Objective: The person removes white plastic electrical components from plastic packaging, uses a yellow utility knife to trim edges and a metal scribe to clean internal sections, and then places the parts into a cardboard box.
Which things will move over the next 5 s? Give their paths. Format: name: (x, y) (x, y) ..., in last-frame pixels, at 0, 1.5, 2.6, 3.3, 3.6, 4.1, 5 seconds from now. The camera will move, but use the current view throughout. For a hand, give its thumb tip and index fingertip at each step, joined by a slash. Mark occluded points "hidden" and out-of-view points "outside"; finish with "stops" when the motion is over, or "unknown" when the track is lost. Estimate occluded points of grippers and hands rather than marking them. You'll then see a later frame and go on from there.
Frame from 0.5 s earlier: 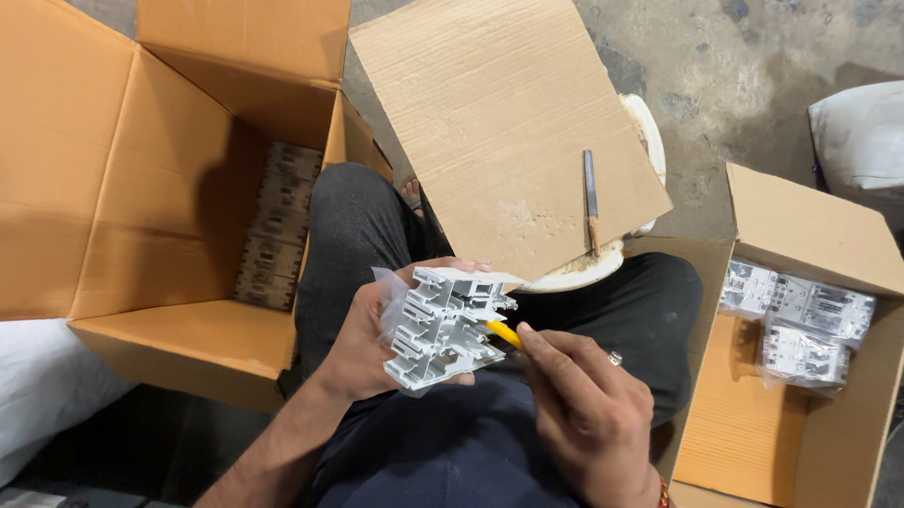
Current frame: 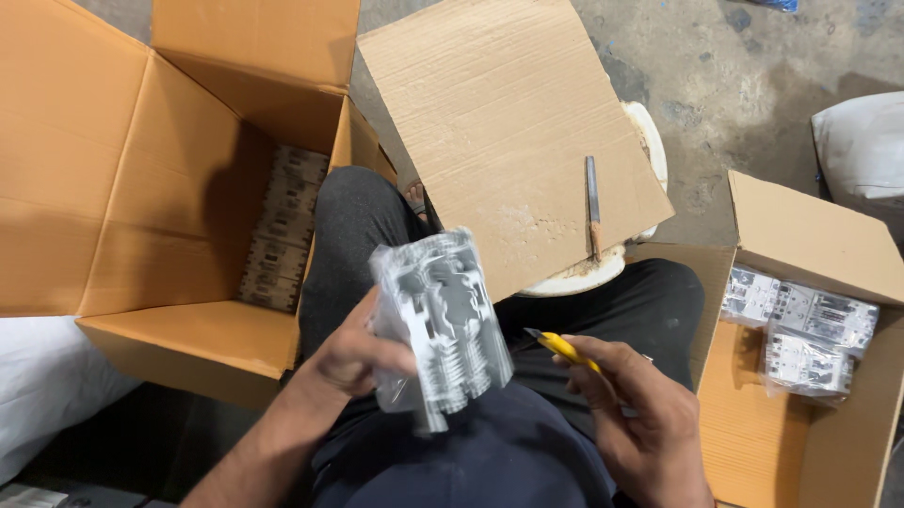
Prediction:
white plastic electrical component: (445, 325) (449, 385) (439, 337) (528, 266) (533, 322) (480, 356) (453, 311)
yellow utility knife: (565, 350) (491, 367) (542, 235) (523, 228) stops
clear plastic bag: (388, 325) (375, 422) (374, 404) (435, 334) (410, 286) (424, 315) (431, 276)
left hand: (412, 361)/(465, 296) (449, 335)/(480, 370) (400, 297)/(453, 317) (462, 289)/(469, 276) (380, 242)/(409, 243) (403, 245)/(440, 250) (449, 300)/(411, 253)
right hand: (577, 371)/(571, 339) (530, 391)/(512, 370) (542, 261)/(554, 223) (548, 325)/(580, 276) (560, 349)/(567, 296) (504, 392)/(475, 315) (489, 352)/(472, 316)

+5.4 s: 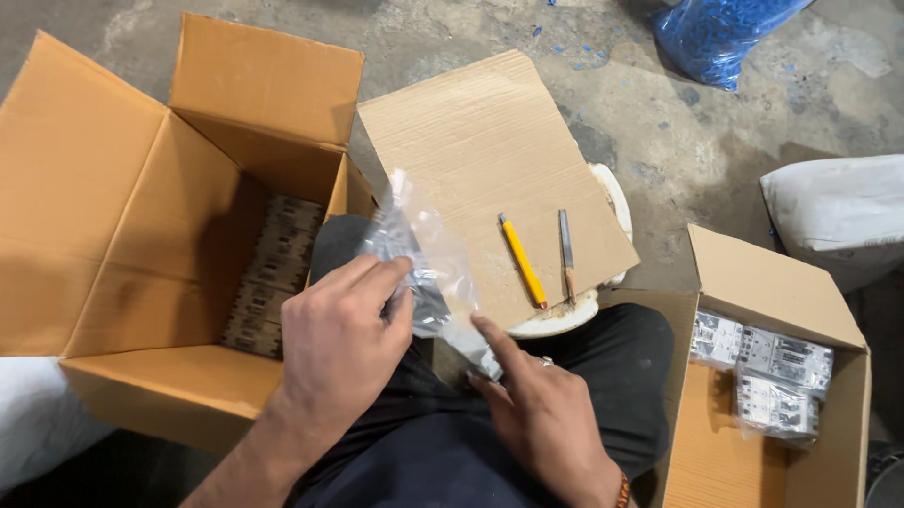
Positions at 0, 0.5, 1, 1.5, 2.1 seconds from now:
white plastic electrical component: (469, 343) (540, 338) (531, 356) (519, 326) (553, 375)
clear plastic bag: (421, 261) (392, 251) (381, 264) (509, 315) (550, 366)
left hand: (408, 287)/(408, 265) (427, 281)/(423, 268) (481, 324)/(469, 321) (528, 353)/(522, 347) (553, 383)/(548, 367)
right hand: (483, 385)/(489, 319) (581, 393)/(613, 337) (564, 370)/(590, 333) (557, 381)/(595, 316) (556, 372)/(541, 352)

